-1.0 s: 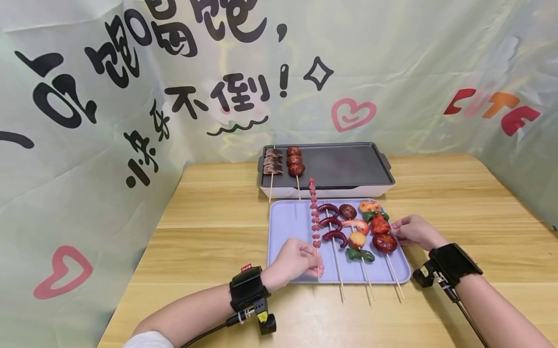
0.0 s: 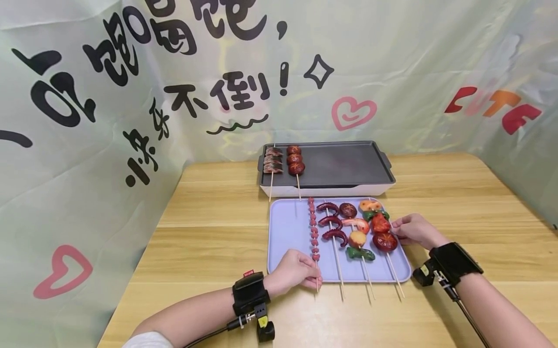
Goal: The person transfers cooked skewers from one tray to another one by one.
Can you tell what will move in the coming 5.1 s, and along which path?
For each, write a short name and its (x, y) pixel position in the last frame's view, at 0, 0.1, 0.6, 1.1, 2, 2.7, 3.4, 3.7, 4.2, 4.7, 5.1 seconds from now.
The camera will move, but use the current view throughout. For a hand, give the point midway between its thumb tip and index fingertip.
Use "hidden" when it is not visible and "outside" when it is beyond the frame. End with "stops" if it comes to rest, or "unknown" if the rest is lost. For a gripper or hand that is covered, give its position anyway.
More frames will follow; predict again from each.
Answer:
left hand: (326, 276) (327, 276) (328, 276) (328, 280) (318, 248) (304, 193) (307, 192) (308, 192) (307, 192) (308, 191) (309, 198)

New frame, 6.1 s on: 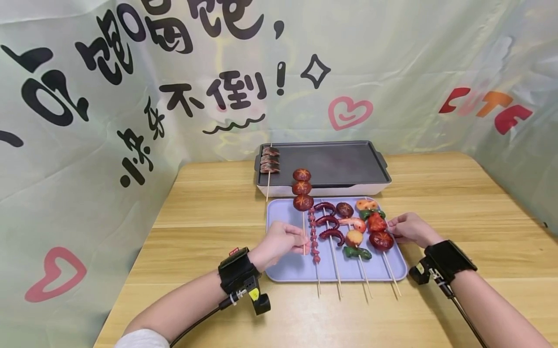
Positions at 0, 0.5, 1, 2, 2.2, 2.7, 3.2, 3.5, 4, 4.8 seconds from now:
skewer of three brown mushrooms: (302, 190) (301, 210) (300, 219) stops
left hand: (313, 241) (313, 265) (313, 271) (312, 275) (312, 275) (312, 275) (302, 242) (286, 196) (265, 183) (275, 191)

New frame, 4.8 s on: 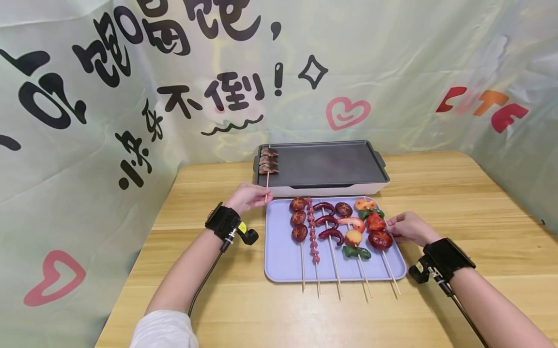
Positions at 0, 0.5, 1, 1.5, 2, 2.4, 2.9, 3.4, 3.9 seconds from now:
skewer of gray fish pieces: (269, 162) (269, 162) (270, 164) (275, 170) (277, 181) (282, 197) (284, 214) (280, 222) (280, 224)
left hand: (274, 192) (275, 192) (276, 194) (281, 206) (286, 227) (291, 248) (293, 269) (291, 274) (289, 273)

